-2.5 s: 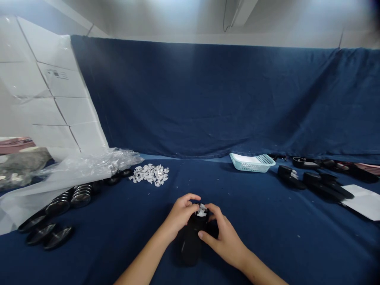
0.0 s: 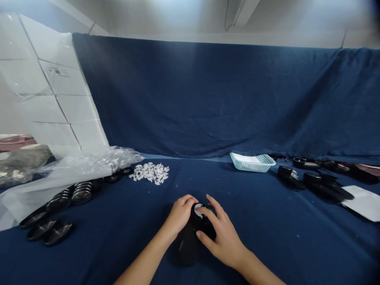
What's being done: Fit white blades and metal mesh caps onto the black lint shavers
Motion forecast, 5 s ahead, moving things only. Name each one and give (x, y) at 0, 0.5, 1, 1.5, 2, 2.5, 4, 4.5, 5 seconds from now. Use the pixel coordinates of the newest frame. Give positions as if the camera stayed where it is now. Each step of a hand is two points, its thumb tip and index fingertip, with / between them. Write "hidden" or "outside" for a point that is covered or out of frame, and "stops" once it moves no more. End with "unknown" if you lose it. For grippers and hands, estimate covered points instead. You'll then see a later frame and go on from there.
black lint shaver: (193, 235) (194, 236) (192, 235) (192, 235) (192, 234) (192, 234) (193, 237) (194, 237) (200, 243)
left hand: (195, 200)/(199, 204) (197, 200)/(202, 206) (197, 201)/(201, 206) (196, 201)/(200, 205) (196, 201)/(200, 205) (195, 201)/(200, 204) (197, 204)/(201, 206) (197, 205)/(201, 205) (198, 209)/(201, 205)
right hand: (202, 234)/(198, 210) (203, 235)/(204, 211) (202, 233)/(206, 217) (202, 233)/(201, 212) (203, 233)/(205, 215) (203, 232)/(203, 216) (207, 227)/(206, 212) (208, 225)/(207, 215) (207, 229)/(204, 218)

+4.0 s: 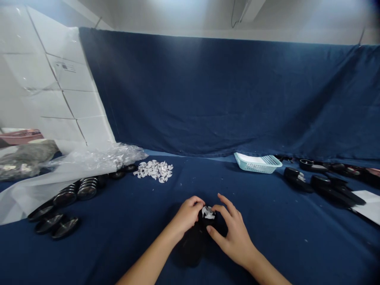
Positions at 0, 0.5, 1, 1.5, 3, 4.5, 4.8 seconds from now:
black lint shaver: (198, 237) (199, 237) (205, 243) (208, 247) (216, 247) (217, 241) (216, 235)
white blade rotor: (208, 212) (207, 213) (208, 213) (211, 218) (212, 219) (209, 211) (210, 211)
left hand: (202, 203)/(206, 206) (201, 204)/(205, 204) (202, 209)/(206, 205) (204, 211)/(208, 208) (200, 217)/(204, 215) (136, 185)/(136, 177) (94, 193)/(88, 188)
right hand: (212, 227)/(212, 211) (213, 225)/(212, 215) (213, 229)/(209, 217) (217, 219)/(213, 214) (217, 233)/(215, 217) (217, 226)/(208, 215) (218, 225)/(207, 215)

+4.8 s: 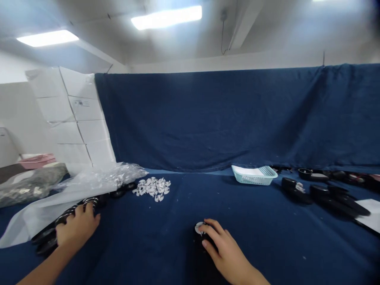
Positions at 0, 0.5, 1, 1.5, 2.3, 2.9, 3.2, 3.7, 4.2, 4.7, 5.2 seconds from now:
black lint shaver: (205, 253) (206, 257) (206, 264) (202, 258) (201, 260) (202, 261) (201, 261) (202, 262) (207, 251) (206, 250) (213, 238)
metal mesh cap: hidden hidden (168, 224) (196, 210) (184, 215) (202, 228) (201, 228) (201, 228) (207, 220) (203, 220) (201, 216)
left hand: (96, 212)/(92, 207) (91, 215)/(95, 211) (166, 223)/(167, 213) (192, 210)/(192, 207) (187, 207)/(188, 208) (204, 237)/(198, 236) (201, 233)/(197, 233) (203, 234)/(204, 230) (205, 243)/(208, 218) (202, 232)/(204, 217) (202, 231)/(201, 215)
right hand: (207, 243)/(197, 232) (210, 245)/(199, 233) (209, 249)/(201, 227) (206, 247)/(202, 226) (207, 248)/(203, 226) (206, 246)/(205, 221) (207, 249)/(206, 220) (207, 247)/(207, 219) (212, 234)/(214, 213) (210, 230)/(212, 213) (216, 221)/(208, 216)

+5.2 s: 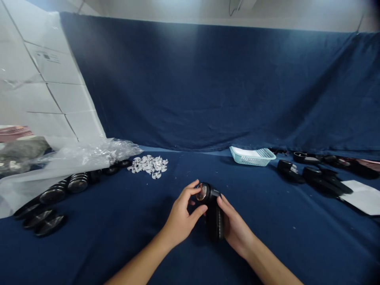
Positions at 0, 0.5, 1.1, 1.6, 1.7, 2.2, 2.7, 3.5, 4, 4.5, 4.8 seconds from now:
black lint shaver: (214, 212) (216, 208) (210, 203) (209, 207) (210, 206) (217, 218) (221, 219) (211, 215) (216, 199) (217, 196) (214, 197)
metal mesh cap: (202, 192) (199, 196) (195, 200) (193, 204) (192, 201) (197, 205) (202, 206) (198, 193) (203, 184) (202, 184) (199, 182)
left hand: (203, 206)/(202, 192) (204, 206)/(201, 196) (198, 196)/(200, 188) (195, 194)/(199, 200) (199, 202)/(201, 195) (205, 220)/(202, 195) (205, 221)/(207, 200) (203, 197)/(198, 187) (209, 185)/(199, 175) (207, 190)/(199, 174) (206, 188)/(197, 172)
right hand: (218, 197)/(208, 193) (217, 202)/(215, 188) (212, 215)/(214, 189) (209, 219)/(211, 192) (211, 217)/(214, 191) (214, 203)/(211, 199) (217, 196)/(206, 205) (214, 194)/(204, 199) (220, 185)/(212, 186) (222, 188)/(210, 187) (219, 189)/(208, 189)

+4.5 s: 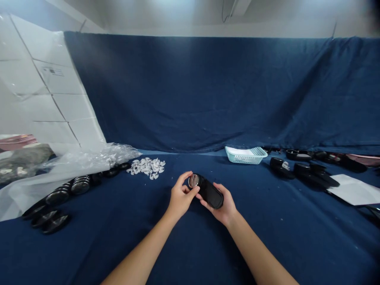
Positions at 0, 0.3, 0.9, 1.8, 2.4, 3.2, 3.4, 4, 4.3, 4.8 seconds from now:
black lint shaver: (208, 192) (205, 193) (212, 177) (207, 158) stops
metal mesh cap: (194, 181) (191, 180) (199, 161) (191, 140) (191, 140) (195, 141) (195, 141) (196, 143) stops
left hand: (198, 187)/(192, 173) (197, 185)/(190, 171) (206, 169)/(202, 152) (187, 144)/(186, 130) (191, 145)/(188, 138) (187, 140)/(191, 137) (187, 139)/(193, 138) (189, 141)/(193, 140) (191, 140)/(197, 142) (191, 139)/(200, 141)
right hand: (213, 185)/(203, 184) (210, 186)/(200, 187) (216, 168)/(208, 165) (209, 149)/(197, 149) (210, 151)/(197, 151) (211, 152)/(201, 149) (211, 152)/(201, 149) (211, 152)/(200, 151) (212, 154)/(200, 152) (210, 155)/(199, 152)

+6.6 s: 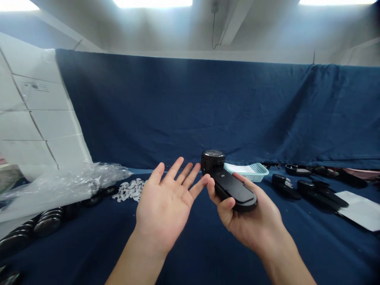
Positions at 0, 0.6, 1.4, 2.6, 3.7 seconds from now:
black lint shaver: (229, 184) (223, 199) (222, 201) (211, 225) (214, 230)
metal mesh cap: (213, 155) (202, 159) (195, 161) (194, 176) (194, 182)
left hand: (166, 165)/(182, 157) (191, 159)/(201, 164) (202, 167)/(195, 154) (210, 188)/(207, 166) (213, 190)/(206, 173)
right hand: (230, 177)/(213, 172) (225, 182)/(206, 184) (223, 179)/(202, 181) (215, 184)/(188, 191) (211, 189)/(193, 193)

